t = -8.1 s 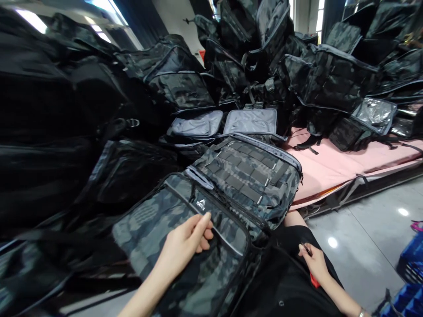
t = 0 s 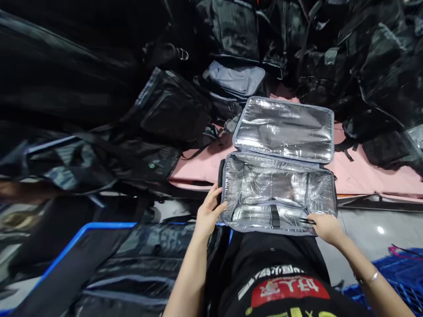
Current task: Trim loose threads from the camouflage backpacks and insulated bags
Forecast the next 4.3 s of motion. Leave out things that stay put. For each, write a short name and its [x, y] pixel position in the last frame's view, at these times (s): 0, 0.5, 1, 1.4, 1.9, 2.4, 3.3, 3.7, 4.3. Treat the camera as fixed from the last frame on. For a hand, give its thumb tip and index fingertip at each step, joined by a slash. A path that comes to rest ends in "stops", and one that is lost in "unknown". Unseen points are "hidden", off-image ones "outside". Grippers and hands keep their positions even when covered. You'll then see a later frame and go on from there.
foil-lined insulated bag: [281, 172] [281, 172] [278, 167] [276, 166] [275, 168] [275, 167] [292, 171] [290, 169] [279, 166]
red and black thread snips: [309, 221] [306, 220] [289, 226] [292, 221] [281, 209] [292, 204] [286, 216] [280, 214] [284, 216]
left hand: [227, 202]/[223, 189] [221, 211]/[220, 203] [227, 216]/[222, 213] [258, 212]/[256, 206] [275, 218]/[271, 208] [273, 216]/[269, 209] [271, 221]/[270, 213] [268, 222]/[270, 212] [276, 211]/[276, 212]
right hand: [315, 224]/[308, 222] [308, 222]/[302, 219] [292, 227]/[283, 225] [286, 220]/[287, 222] [276, 209]/[277, 208] [287, 206]/[288, 205] [283, 216]/[283, 214] [274, 216]/[276, 210] [281, 219]/[280, 219]

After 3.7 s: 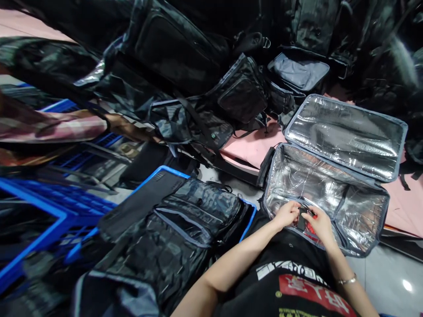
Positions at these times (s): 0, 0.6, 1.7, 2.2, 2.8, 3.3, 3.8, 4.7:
foil-lined insulated bag: [334, 174] [322, 168] [311, 163] [309, 162] [323, 168] [324, 170] [324, 172] [319, 182]
red and black thread snips: [310, 214] [315, 217] [314, 215] [317, 214] [370, 253] [378, 245] [359, 215] [358, 207]
left hand: [298, 217]/[301, 208] [307, 210]/[306, 210] [307, 203]/[303, 204] [304, 207]/[304, 203] [267, 200]/[262, 203] [277, 185]/[272, 191] [338, 165]/[329, 172] [333, 184]/[328, 191]
right hand: [304, 213]/[305, 209] [312, 219]/[311, 219] [306, 216]/[307, 210] [319, 218]/[317, 209] [373, 243]/[372, 248] [380, 234]/[378, 239] [364, 212]/[360, 207] [357, 208]/[357, 206]

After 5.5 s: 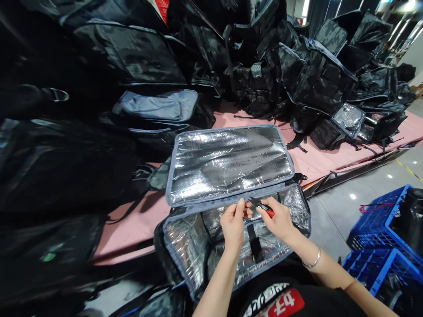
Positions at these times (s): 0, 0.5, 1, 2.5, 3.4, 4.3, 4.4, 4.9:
foil-lined insulated bag: [233, 207] [233, 207] [233, 209] [236, 201] [234, 202] [234, 199] stops
red and black thread snips: [263, 207] [269, 205] [268, 205] [267, 180] [251, 178] [265, 176] [265, 176] [280, 167]
left hand: [243, 201]/[247, 207] [243, 201]/[247, 207] [243, 201]/[247, 208] [236, 181]/[236, 184] [236, 182]/[235, 186] [239, 184]/[238, 182] [244, 186]/[242, 183] [249, 186]/[248, 188]
right hand: [261, 210]/[261, 205] [265, 207]/[266, 205] [263, 206]/[265, 205] [256, 176]/[260, 177] [253, 179]/[252, 175] [268, 177]/[261, 176] [268, 176]/[262, 177] [265, 173]/[264, 173]

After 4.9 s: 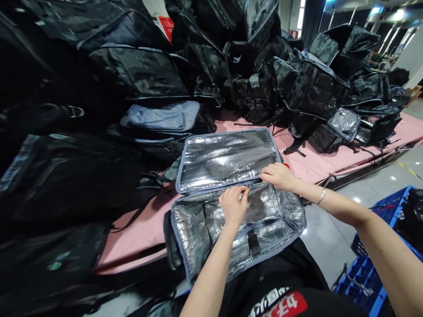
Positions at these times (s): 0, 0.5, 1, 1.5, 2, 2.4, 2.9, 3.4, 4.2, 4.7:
foil-lined insulated bag: [235, 203] [236, 201] [235, 202] [235, 201] [236, 205] [236, 205] [238, 204] [248, 203] [249, 214] [248, 214]
red and black thread snips: [278, 171] [274, 173] [270, 173] [270, 177] [265, 185] [264, 186] [264, 179] [273, 181] [265, 185] [253, 190]
left hand: [248, 190]/[248, 192] [241, 194]/[244, 199] [240, 190]/[240, 192] [231, 190]/[231, 189] [230, 186]/[231, 189] [231, 186]/[230, 190] [210, 200]/[208, 200] [182, 212]/[186, 205] [193, 210]/[174, 204] [193, 210]/[183, 210]
right hand: [263, 177]/[262, 178] [259, 178]/[260, 179] [250, 181]/[251, 183] [256, 181]/[254, 179] [244, 187]/[243, 185] [242, 186]/[242, 186] [263, 184]/[261, 175] [273, 183]/[265, 181] [267, 187]/[261, 190] [257, 192]/[249, 195]

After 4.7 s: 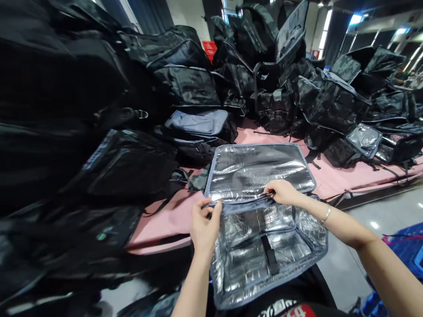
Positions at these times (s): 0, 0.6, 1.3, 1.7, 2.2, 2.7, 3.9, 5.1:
red and black thread snips: [270, 194] [282, 195] [290, 197] [277, 191] [279, 193] [269, 193] [283, 191] [276, 190]
left hand: [219, 204]/[210, 202] [254, 196]/[254, 198] [258, 196]/[260, 199] [258, 194]/[259, 200] [259, 195]/[258, 201] [258, 197]/[257, 203] [272, 200]/[269, 202] [260, 213]/[264, 212]
right hand: [274, 196]/[266, 197] [270, 192]/[269, 196] [277, 194]/[275, 195] [279, 191]/[280, 187] [284, 189]/[282, 192] [272, 194]/[272, 189] [285, 192]/[281, 192] [281, 190]/[272, 190]

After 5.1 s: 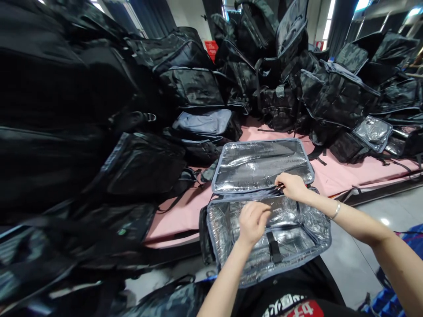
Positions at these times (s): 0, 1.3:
red and black thread snips: [280, 187] [294, 193]
left hand: [264, 209]/[268, 209] [260, 192]/[258, 197]

